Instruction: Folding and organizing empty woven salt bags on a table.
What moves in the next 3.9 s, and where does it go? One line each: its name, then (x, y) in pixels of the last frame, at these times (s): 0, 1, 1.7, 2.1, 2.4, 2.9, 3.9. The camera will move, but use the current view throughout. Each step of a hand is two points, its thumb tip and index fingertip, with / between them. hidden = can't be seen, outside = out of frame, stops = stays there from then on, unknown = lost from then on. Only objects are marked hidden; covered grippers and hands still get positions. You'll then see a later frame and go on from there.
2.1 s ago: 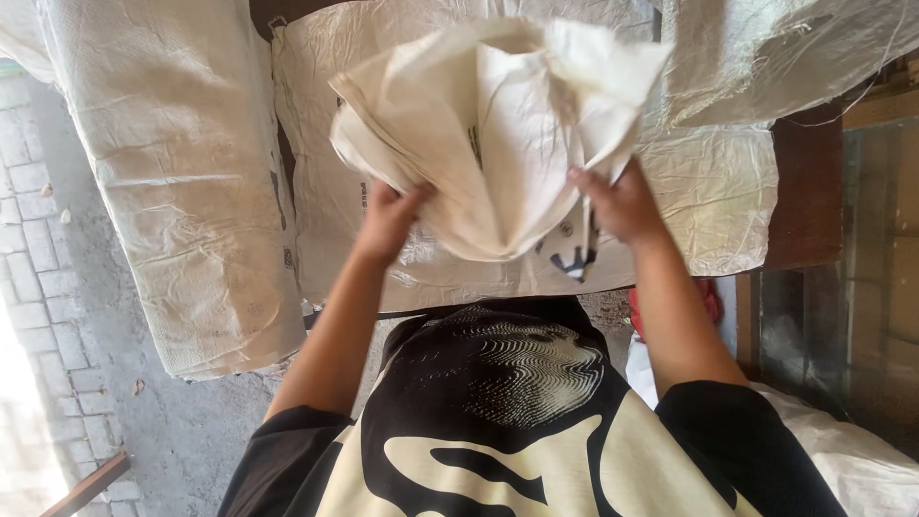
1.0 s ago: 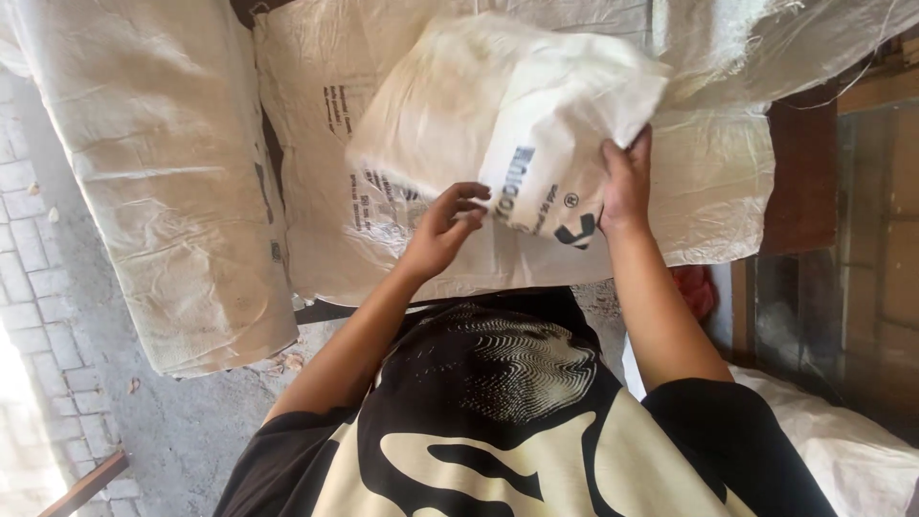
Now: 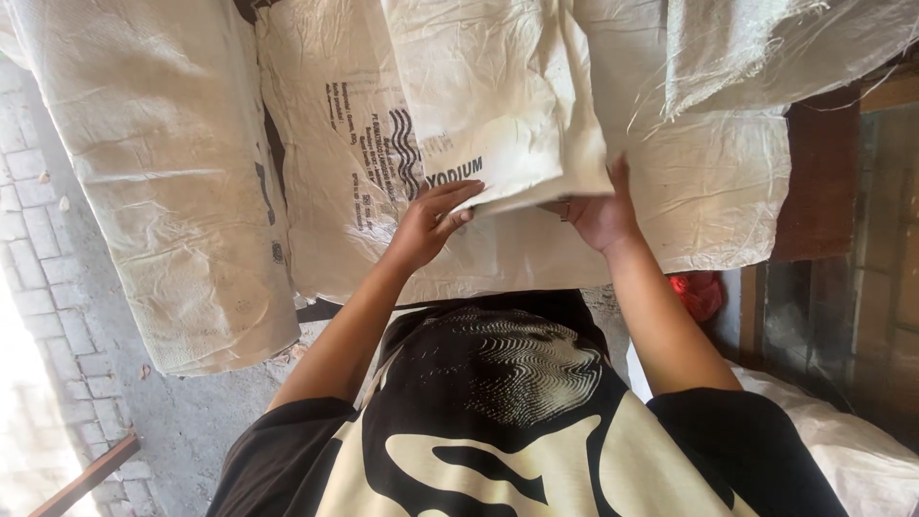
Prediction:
white woven salt bag: (491, 101) (480, 126) (460, 126) (416, 128) (437, 114) (467, 114) (472, 135)
left hand: (472, 214)/(480, 186) (355, 229)/(336, 225) (447, 220)/(403, 167) (476, 153)/(487, 126) (550, 216)/(590, 216) (578, 255)/(582, 250) (529, 190)/(513, 168)
right hand: (629, 157)/(576, 152) (610, 206)/(613, 179) (544, 237)/(530, 191) (497, 198)/(490, 169) (548, 180)/(539, 139) (564, 199)/(556, 152) (557, 190)/(533, 186)

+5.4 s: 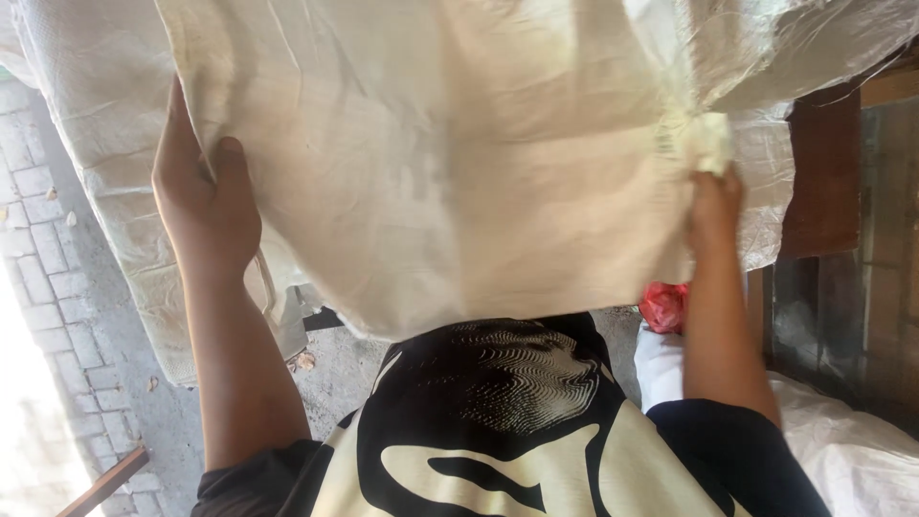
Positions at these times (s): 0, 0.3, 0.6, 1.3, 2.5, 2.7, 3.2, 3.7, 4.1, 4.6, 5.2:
white woven salt bag: (452, 158) (512, 152) (516, 155) (522, 145) stops
thick bundle of folded white bags: (122, 165) (122, 165) (122, 165) (122, 165) (122, 165) (147, 186) (123, 223) (62, 254) (52, 247) (101, 237) (129, 218)
left hand: (227, 153)/(196, 87) (289, 174)/(266, 135) (319, 184)/(253, 139) (448, 207)/(439, 154) (231, 156)/(194, 118) (213, 162)/(124, 121) (169, 204)/(95, 204) (139, 219)/(85, 203) (100, 210)/(68, 207) (161, 197)/(110, 167) (168, 194)/(112, 162)
right hand: (690, 172)/(695, 153) (755, 177)/(767, 159) (751, 170)/(780, 143) (600, 182)/(638, 133) (579, 189)/(612, 134) (580, 190)/(612, 135) (464, 215)/(464, 185) (199, 241)/(180, 158) (174, 232)/(122, 156) (212, 243)/(157, 195) (237, 238)/(208, 206)

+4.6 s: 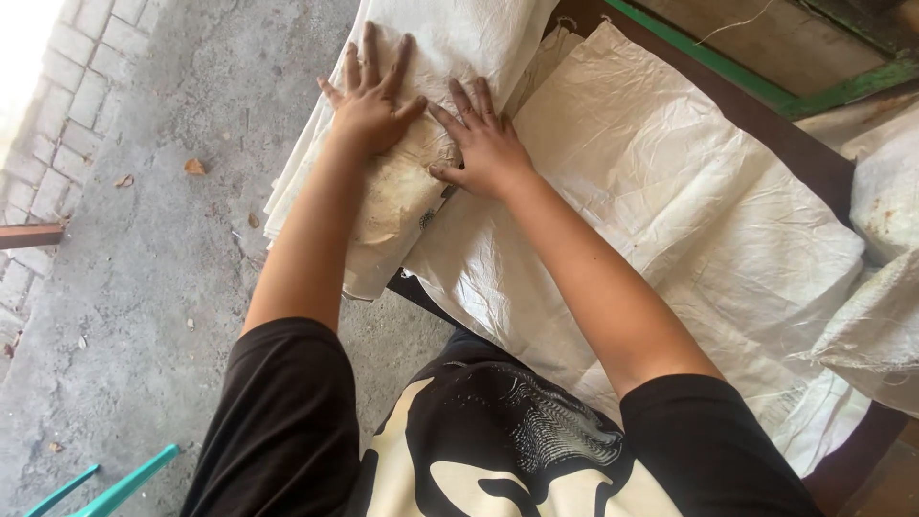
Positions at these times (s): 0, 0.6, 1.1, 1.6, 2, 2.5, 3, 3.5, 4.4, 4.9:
white woven salt bag: (646, 237) (646, 237) (646, 237) (646, 237) (675, 271) (704, 301) (688, 281) (696, 282) (702, 294) (701, 307)
flat layered printed salt bags: hidden hidden hidden hidden hidden (647, 220) (619, 229) (638, 234) (661, 238) (694, 281)
thick bundle of folded white bags: (402, 122) (419, 117) (470, 130) (475, 160) stops
left hand: (427, 103)/(408, 40) (436, 105)/(415, 39) (507, 151)/(522, 99) (529, 243)/(519, 194) (538, 245)/(524, 212) (605, 315)/(656, 265) (583, 350)/(610, 311) (536, 311)/(558, 262) (605, 365)/(641, 326) (610, 361)/(630, 342)
right hand: (432, 175)/(429, 100) (459, 189)/(462, 146) (609, 324)/(652, 286) (615, 330)/(650, 290) (638, 336)/(686, 300) (624, 308)/(670, 276) (649, 224)/(667, 207) (641, 249)/(707, 216) (650, 244)/(642, 222) (695, 308)/(728, 295)

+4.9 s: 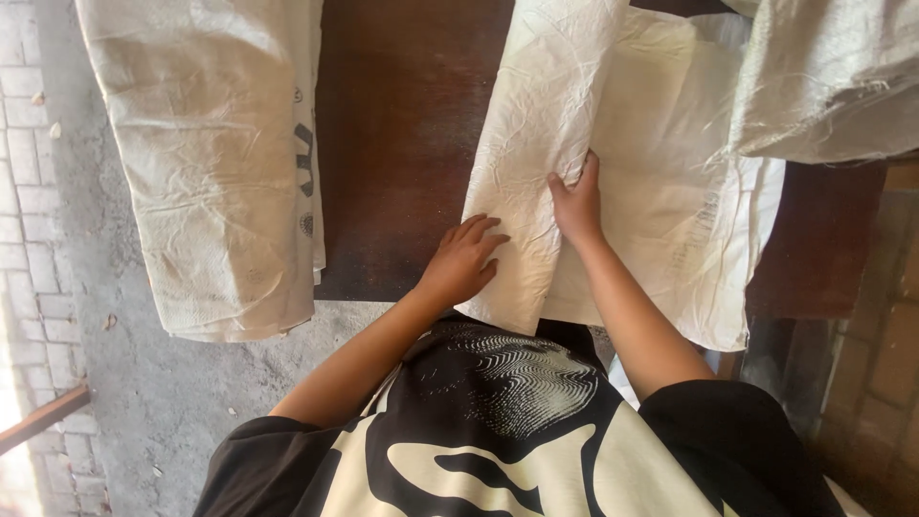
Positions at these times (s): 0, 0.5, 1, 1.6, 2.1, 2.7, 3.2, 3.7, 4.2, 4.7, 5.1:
white woven salt bag: (617, 172) (620, 173) (614, 163) (545, 136) (546, 132) (549, 136) (565, 140) (587, 147) (576, 145) (545, 136) (539, 123)
flat layered printed salt bags: (531, 151) (535, 148) (521, 145) (439, 131) (439, 127) (448, 128) (465, 138) (536, 146) (528, 141) (502, 127) (492, 123)
left hand: (495, 265)/(505, 238) (510, 310)/(525, 244) (507, 306)/(519, 239) (467, 285)/(455, 214) (463, 285)/(452, 215) (461, 280)/(451, 214) (469, 220)/(442, 164) (509, 260)/(521, 225) (505, 294)/(528, 239) (514, 292)/(505, 236) (512, 243)/(487, 163)
right hand: (553, 175)/(577, 146) (537, 192)/(556, 137) (518, 151)/(549, 87) (430, 141)/(450, 76) (429, 136)/(450, 73) (475, 244)/(481, 200) (488, 198)/(472, 182) (543, 175)/(585, 127) (535, 185)/(557, 132) (518, 225)/(516, 180) (518, 206)/(520, 135)

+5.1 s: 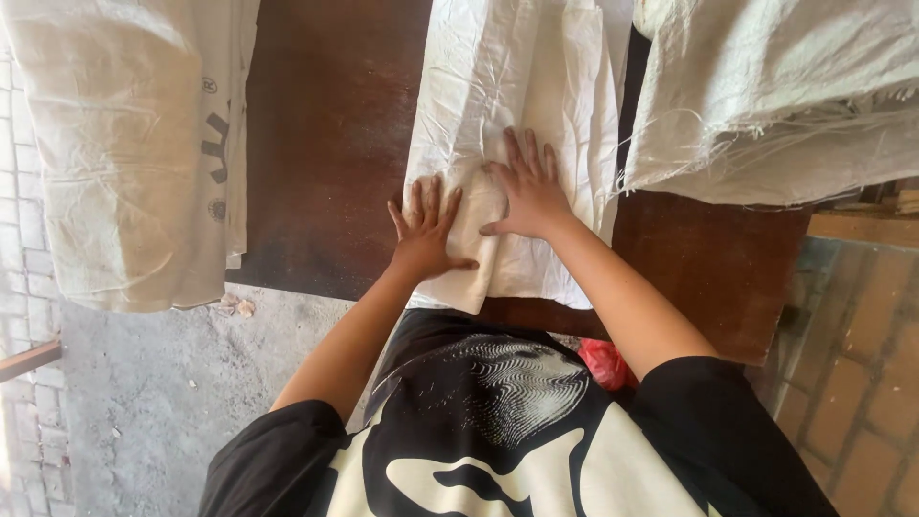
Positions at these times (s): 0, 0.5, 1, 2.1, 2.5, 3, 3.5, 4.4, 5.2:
white woven salt bag: (517, 151) (519, 136) (511, 140) (514, 144) (507, 154) (496, 158) (479, 158) (495, 155) (500, 155)
flat layered printed salt bags: (464, 151) (468, 138) (461, 141) (462, 139) (455, 148) (448, 156) (431, 156) (495, 155) (500, 155)
left hand: (478, 270)/(458, 189) (477, 284)/(461, 193) (478, 280)/(460, 191) (472, 286)/(463, 208) (473, 318)/(489, 257) (462, 299)/(478, 243) (415, 227)/(368, 183) (505, 260)/(492, 204) (476, 311)/(485, 223)
right hand: (485, 234)/(491, 165) (478, 180)/(502, 100) (486, 137)/(485, 32) (483, 263)/(491, 201) (547, 226)/(563, 186) (555, 261)/(556, 227) (532, 271)/(530, 227) (514, 263)/(514, 244) (490, 265)/(511, 197)

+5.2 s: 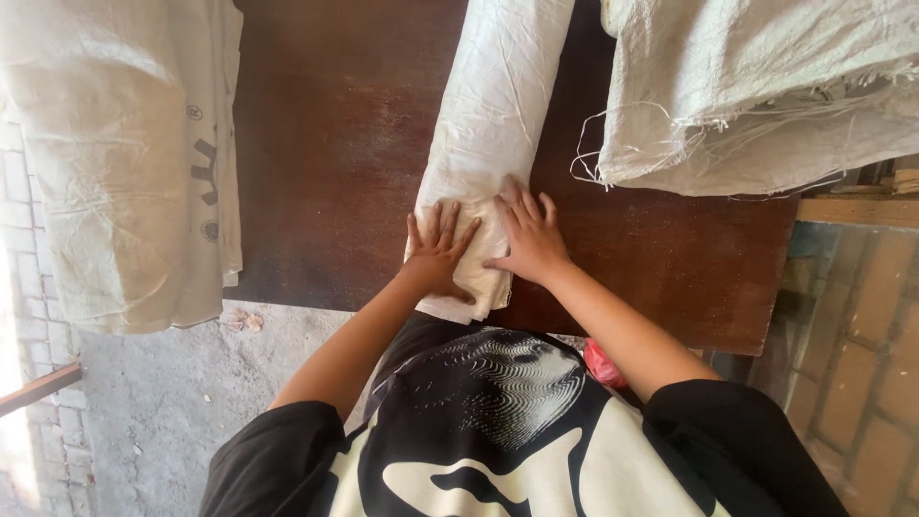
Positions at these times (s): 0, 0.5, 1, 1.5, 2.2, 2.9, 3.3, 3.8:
left hand: (473, 307)/(478, 219) (477, 309)/(482, 220) (481, 308)/(484, 221) (475, 305)/(481, 220) (475, 302)/(480, 217) (473, 303)/(475, 220) (459, 287)/(458, 240) (455, 285)/(459, 245)
right hand: (485, 260)/(502, 191) (476, 195)/(489, 120) (467, 141)/(490, 55) (477, 123)/(486, 3) (482, 280)/(498, 217) (490, 306)/(487, 235) (495, 303)/(489, 237) (489, 308)/(496, 240)

